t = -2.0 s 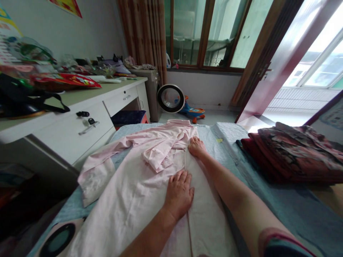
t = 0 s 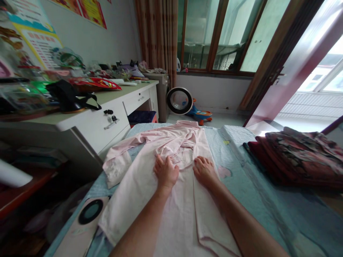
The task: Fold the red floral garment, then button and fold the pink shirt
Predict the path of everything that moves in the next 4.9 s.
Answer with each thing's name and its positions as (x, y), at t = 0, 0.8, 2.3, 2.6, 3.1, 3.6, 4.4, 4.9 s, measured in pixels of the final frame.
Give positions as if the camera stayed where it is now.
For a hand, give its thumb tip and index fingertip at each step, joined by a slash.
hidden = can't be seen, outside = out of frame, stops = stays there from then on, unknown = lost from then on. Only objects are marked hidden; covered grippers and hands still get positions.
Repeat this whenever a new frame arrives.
left hand: (174, 166)/(169, 157) (164, 158)/(159, 150) (137, 137)/(133, 135) (157, 148)/(160, 142) (155, 146)/(159, 143) (163, 146)/(167, 146) (166, 152)/(170, 152) (156, 140)/(157, 137)

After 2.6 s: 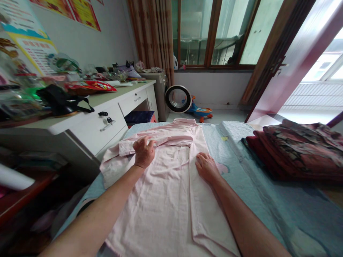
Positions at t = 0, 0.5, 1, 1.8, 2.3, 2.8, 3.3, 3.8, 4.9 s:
left hand: (152, 148)/(155, 141) (151, 145)/(155, 142) (160, 145)/(164, 145) (163, 151)/(167, 151) (153, 139)/(154, 136) (154, 134)/(155, 135) (151, 126)/(152, 126) (184, 147)/(185, 142) (184, 143)/(183, 137)
right hand: (197, 162)/(195, 158) (197, 162)/(195, 158) (197, 161)/(196, 158) (197, 162)/(195, 158) (197, 162)/(196, 158) (195, 148)/(192, 147) (184, 152)/(184, 145) (184, 152)/(183, 147) (190, 148)/(188, 146)

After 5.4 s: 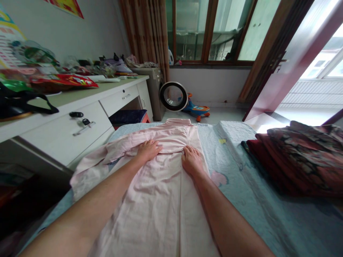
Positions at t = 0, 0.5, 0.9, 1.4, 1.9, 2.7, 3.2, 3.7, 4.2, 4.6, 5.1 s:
pink long-sleeved shirt: (158, 180) (156, 182) (155, 184) (149, 190) (148, 197) (151, 196) (151, 197) (152, 197) (152, 198) (155, 193) (156, 183)
left hand: (162, 147)/(159, 144) (128, 143)/(126, 141) (135, 136)/(134, 135) (161, 163)/(160, 164) (181, 186)/(186, 185) (175, 204)/(177, 189) (184, 216)/(183, 191) unknown
right hand: (184, 154)/(182, 150) (179, 157)/(178, 150) (180, 157)/(179, 150) (184, 155)/(182, 151) (191, 152)/(188, 156) (204, 211)/(205, 190) (212, 228)/(208, 217) (213, 241)/(208, 231) (212, 250)/(206, 238) (205, 181)/(201, 176) (197, 163)/(194, 160)

